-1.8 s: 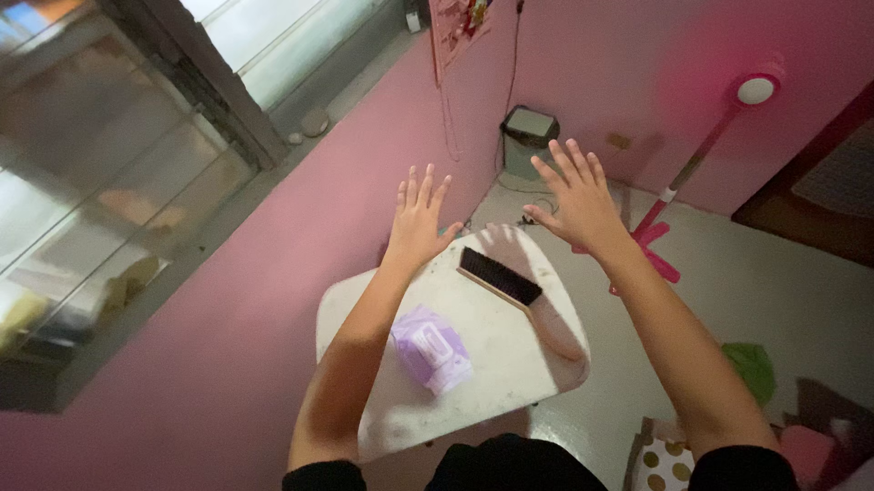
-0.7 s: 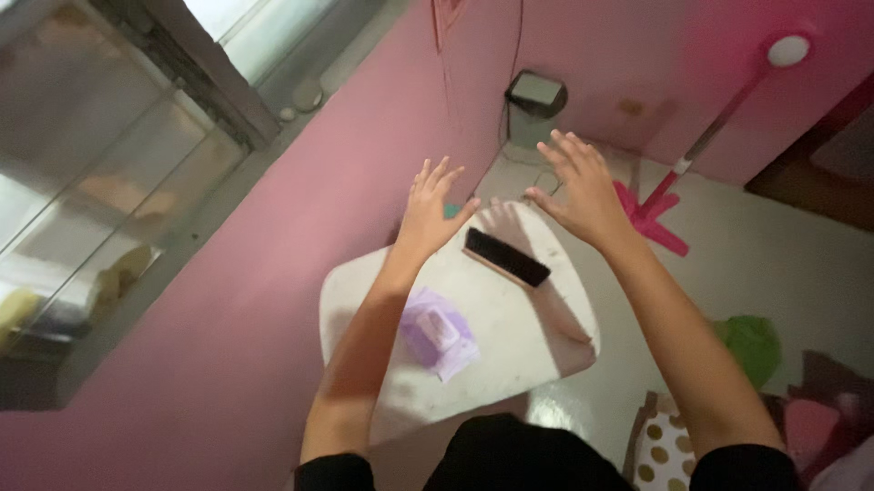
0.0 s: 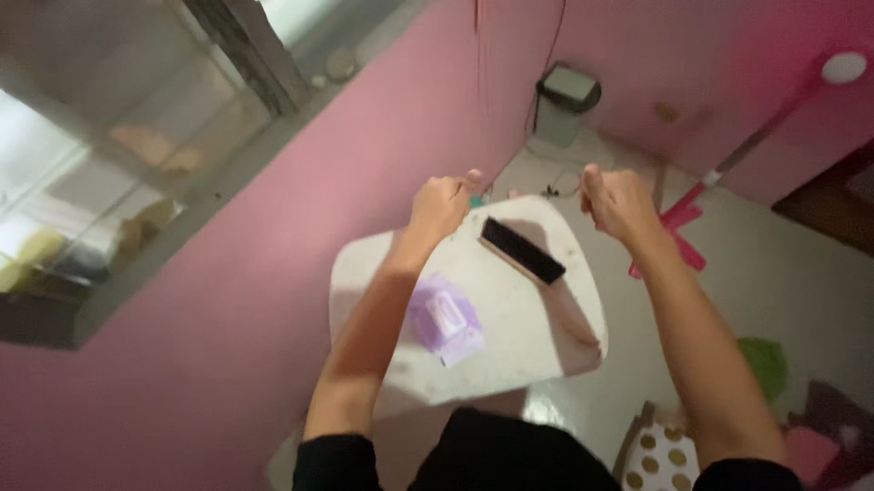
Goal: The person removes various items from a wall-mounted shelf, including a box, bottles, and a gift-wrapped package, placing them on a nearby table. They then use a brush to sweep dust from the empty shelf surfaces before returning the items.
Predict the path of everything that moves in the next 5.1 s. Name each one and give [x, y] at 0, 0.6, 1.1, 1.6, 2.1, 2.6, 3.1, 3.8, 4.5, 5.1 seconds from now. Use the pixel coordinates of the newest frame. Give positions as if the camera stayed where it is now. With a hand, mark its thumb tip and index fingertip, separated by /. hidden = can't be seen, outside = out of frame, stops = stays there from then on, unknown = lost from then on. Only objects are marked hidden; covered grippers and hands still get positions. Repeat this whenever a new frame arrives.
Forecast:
left hand: [473, 175]/[463, 206] [469, 164]/[465, 195] [362, 263]/[358, 257] outside outside outside unknown
right hand: [591, 172]/[590, 215] [572, 164]/[583, 192] [540, 305]/[558, 296] [199, 378]/[153, 329] outside unknown

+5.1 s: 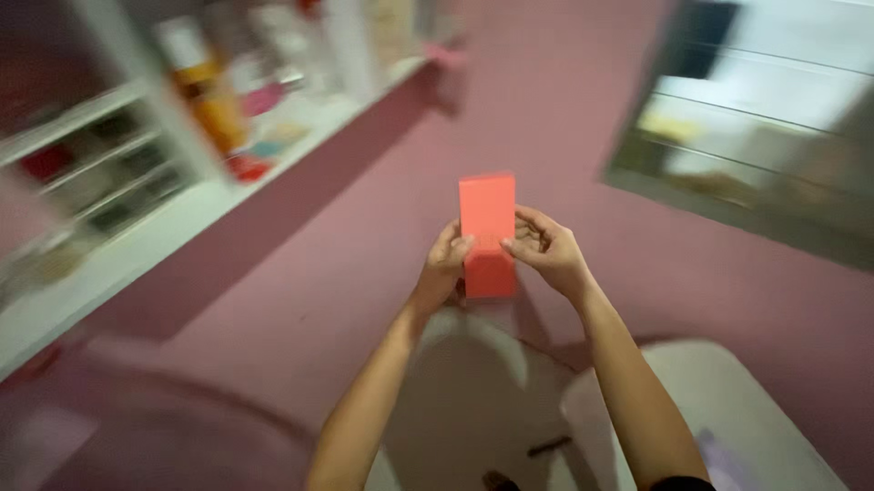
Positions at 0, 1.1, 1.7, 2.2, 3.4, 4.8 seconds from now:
coral red rectangular box: [488, 235] outside outside outside hidden hidden
small pink bottle with white cap: hidden hidden hidden hidden outside [132, 152]
small gold hair accessory: outside outside outside outside outside [24, 255]
left hand: [473, 237]/[478, 215] [721, 425]/[725, 409] [701, 387]/[718, 363] [554, 248]/[530, 209] outside outside
right hand: [507, 242]/[507, 208] [785, 464]/[779, 470] [785, 422]/[797, 434] [608, 237]/[605, 225] outside/[25, 15] [121, 153]/[120, 128]

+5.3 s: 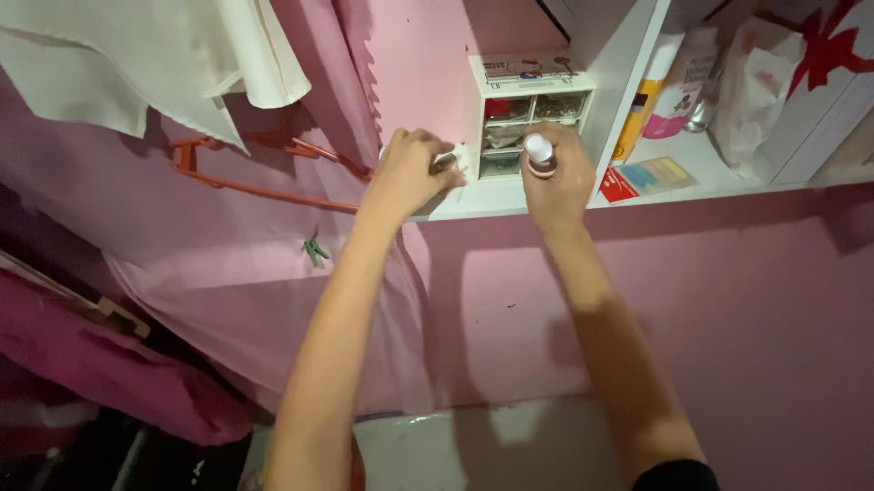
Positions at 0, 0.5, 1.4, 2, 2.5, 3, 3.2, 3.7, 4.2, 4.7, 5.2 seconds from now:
small pink bottle with white cap: [541, 155] [522, 187] [558, 197] [528, 178] [542, 115] [531, 110] [554, 152] [809, 470] outside outside outside
Hello Kitty mini drawer organizer: [530, 116] [530, 116] [530, 116] [530, 116] [530, 116] [525, 122] [545, 127] [773, 309] outside outside outside
white bow hair accessory: [413, 151] [413, 151] [413, 151] [443, 162] [405, 115] [425, 135] [445, 151] [657, 328] outside outside outside
small gold hair accessory: [449, 164] [451, 162] [508, 158] hidden hidden hidden hidden hidden hidden hidden hidden
left hand: [453, 178]/[449, 158] [438, 160]/[440, 151] [498, 136]/[501, 115] [447, 177]/[418, 158] [384, 97]/[382, 112] [409, 132]/[434, 137] [430, 141]/[458, 144] [637, 298]/[655, 301] outside outside outside
right hand: [527, 148]/[538, 137] [503, 188]/[515, 170] [528, 191]/[541, 183] [522, 184]/[525, 156] [548, 119]/[552, 99] [531, 96]/[539, 93] [560, 126]/[562, 129] [787, 391]/[790, 368] outside outside outside

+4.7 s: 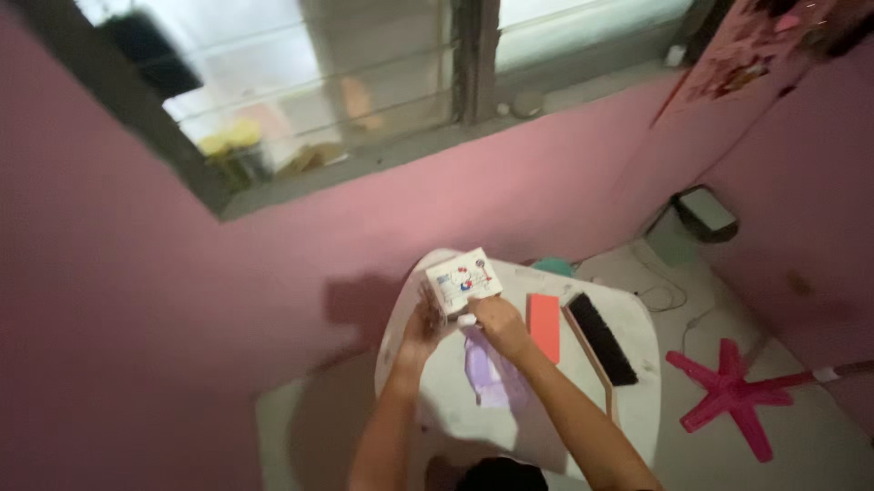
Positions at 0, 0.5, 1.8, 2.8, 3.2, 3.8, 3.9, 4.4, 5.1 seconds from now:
small pink bottle with white cap: [470, 321] [462, 306] [514, 315] hidden hidden hidden hidden [537, 320] [537, 320]
Hello Kitty mini drawer organizer: [463, 284] [467, 283] [468, 294] hidden hidden hidden hidden [490, 302] [490, 302]
white bow hair accessory: [432, 307] [436, 301] [458, 285] hidden hidden hidden hidden [484, 293] [484, 293]
thin dark hair tie: hidden hidden hidden hidden hidden hidden hidden [331, 374] [525, 313]
left hand: [425, 292]/[445, 289] [442, 288]/[458, 288] [448, 281]/[429, 269] outside unknown
right hand: [467, 324]/[469, 308] [464, 319]/[466, 300] [509, 312]/[514, 298] [70, 399]/[64, 410] unknown

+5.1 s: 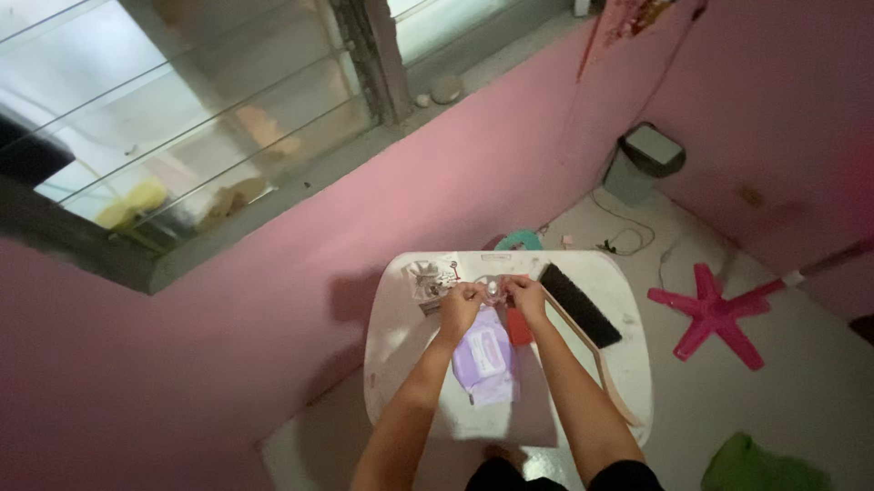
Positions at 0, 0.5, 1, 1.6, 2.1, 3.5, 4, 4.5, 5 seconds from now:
small white plastic pouch: outside outside outside hidden outside [446, 342] hidden hidden hidden
left hand: [483, 293]/[483, 294] [391, 323]/[389, 317] outside outside outside [453, 346]/[413, 345] [227, 415]/[218, 408] outside outside
right hand: [506, 277]/[502, 278] [493, 257]/[492, 251] [173, 437]/[168, 439] unknown

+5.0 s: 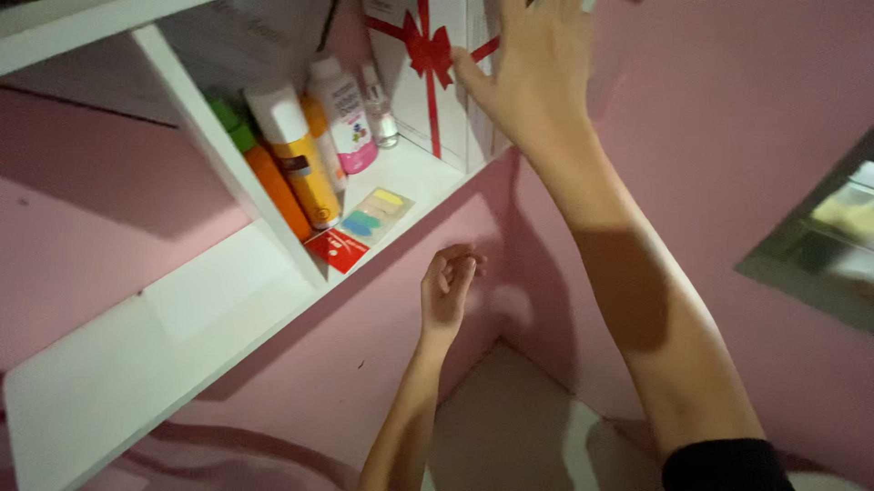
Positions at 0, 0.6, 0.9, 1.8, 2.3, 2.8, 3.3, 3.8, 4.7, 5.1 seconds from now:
white gift box with red ribbon print: [437, 75] [440, 65] [456, 62] outside outside outside outside outside outside outside
flat white packet in clear plastic: hidden hidden hidden [451, 42] [506, 93] outside outside outside outside outside
left hand: [468, 262]/[470, 251] [493, 191]/[498, 177] [488, 163]/[500, 151] [483, 114]/[495, 113] [499, 136]/[511, 130] outside outside outside outside outside
right hand: [468, 59]/outside [469, 58]/outside [495, 49]/outside outside outside outside outside outside outside outside

